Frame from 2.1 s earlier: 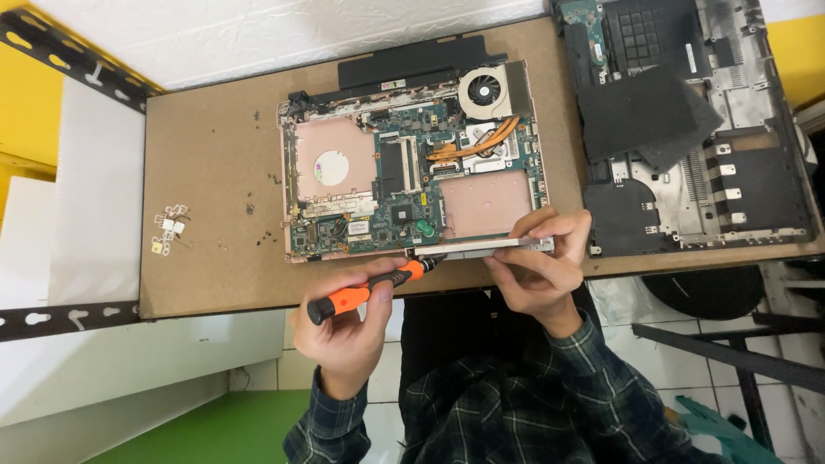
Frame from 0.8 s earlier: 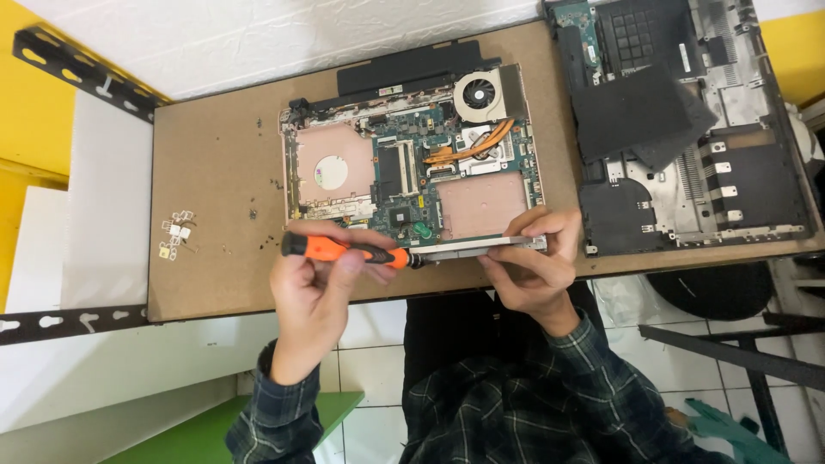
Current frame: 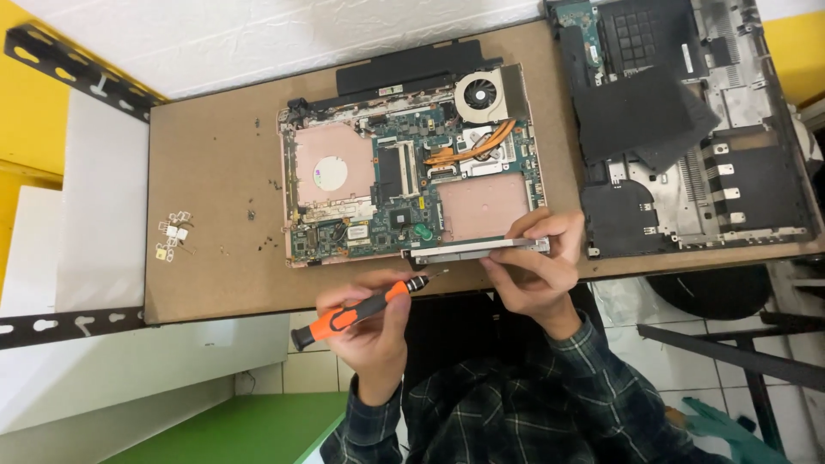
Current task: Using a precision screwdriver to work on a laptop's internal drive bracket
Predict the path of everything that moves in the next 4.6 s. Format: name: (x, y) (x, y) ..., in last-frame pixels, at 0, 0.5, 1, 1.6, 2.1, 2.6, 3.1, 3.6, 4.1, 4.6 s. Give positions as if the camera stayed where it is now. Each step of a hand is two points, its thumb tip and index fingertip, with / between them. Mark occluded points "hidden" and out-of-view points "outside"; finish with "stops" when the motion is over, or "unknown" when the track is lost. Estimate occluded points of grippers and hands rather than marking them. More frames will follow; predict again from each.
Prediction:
orange and black precision screwdriver: (369, 309) (376, 310) (407, 316) (423, 301) (417, 294) (413, 291) (413, 293) (441, 326) (447, 329) (447, 321)
left hand: (400, 293)/(362, 295) (408, 289)/(375, 293) (437, 302)/(418, 299) (454, 289)/(434, 283) (447, 285)/(427, 279) (445, 278)/(424, 275) (444, 279)/(426, 277) (474, 301)/(456, 301) (480, 303)/(459, 303) (483, 295)/(464, 294)
right hand: (484, 251)/(495, 254) (485, 251)/(497, 256) (483, 268)/(494, 256) (490, 255)/(495, 256) (491, 255)/(494, 256) (487, 254)/(494, 260) (491, 253)/(495, 260) stops

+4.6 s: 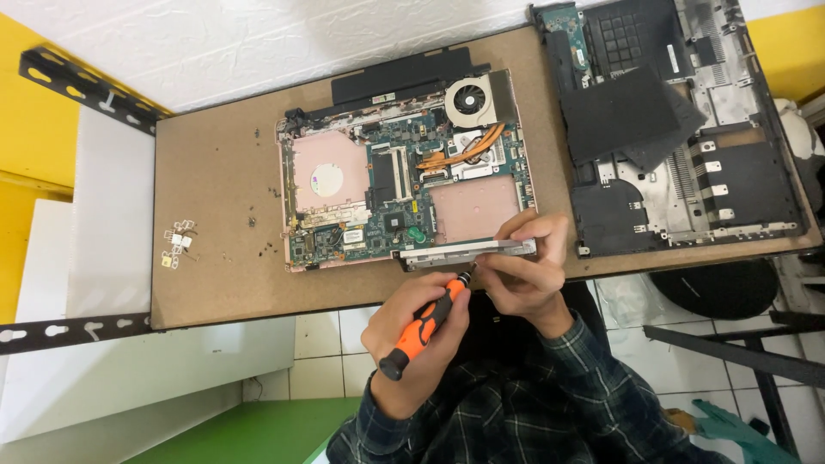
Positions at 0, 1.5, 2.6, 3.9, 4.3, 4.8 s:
orange and black precision screwdriver: (432, 318) (435, 316) (434, 312) (371, 294) (374, 286) (373, 286)
left hand: (467, 293)/(448, 292) (470, 292)/(450, 289) (469, 288)/(452, 283) (412, 269)/(381, 274) (423, 263)/(388, 279) (419, 263)/(385, 280)
right hand: (480, 253)/(481, 258) (482, 252)/(484, 262) (482, 252)/(484, 262) (466, 253)/(479, 255) (469, 253)/(479, 256) (459, 251)/(455, 263)

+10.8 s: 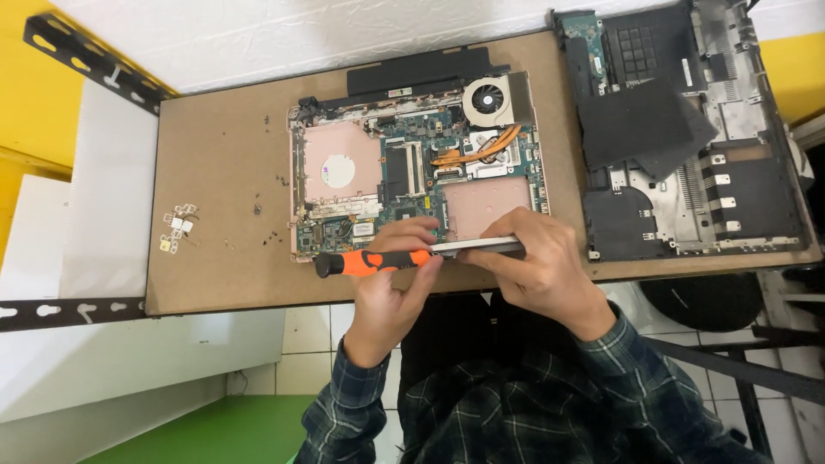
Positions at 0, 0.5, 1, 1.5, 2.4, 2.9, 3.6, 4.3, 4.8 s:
orange and black precision screwdriver: (384, 260) (392, 261) (399, 264) (407, 262) (414, 254) (433, 240) (358, 253) (377, 273) (378, 273)
left hand: (441, 252)/(432, 250) (444, 253)/(431, 246) (448, 255)/(435, 251) (453, 254)/(438, 251) (450, 254)/(440, 232) (442, 252)/(450, 244) (399, 249)/(386, 242) (425, 257)/(404, 261) (426, 258)/(406, 261)

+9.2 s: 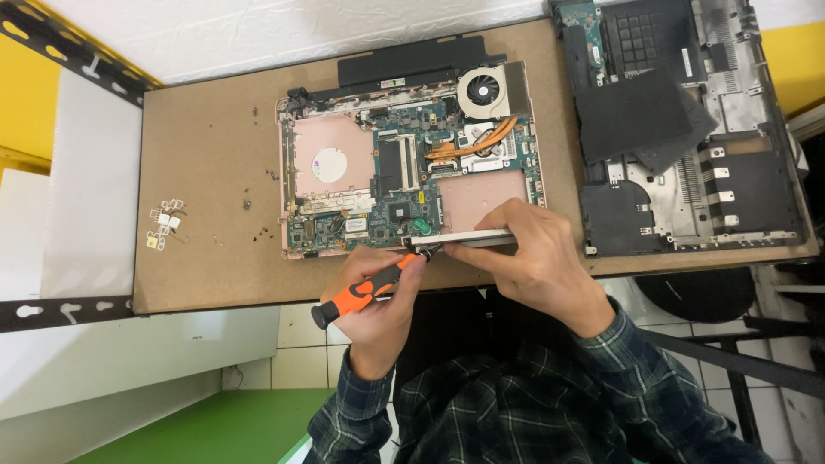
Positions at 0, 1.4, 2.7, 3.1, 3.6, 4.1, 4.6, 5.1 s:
orange and black precision screwdriver: (379, 282) (377, 286) (388, 311) (392, 308) (393, 309) (400, 311) (398, 311) (366, 301)
left hand: (427, 256)/(407, 259) (423, 260)/(403, 259) (426, 275)/(404, 269) (431, 273)/(409, 273) (432, 274)/(410, 274) (434, 280)/(414, 276) (432, 280)/(414, 279) (403, 283)/(389, 268)

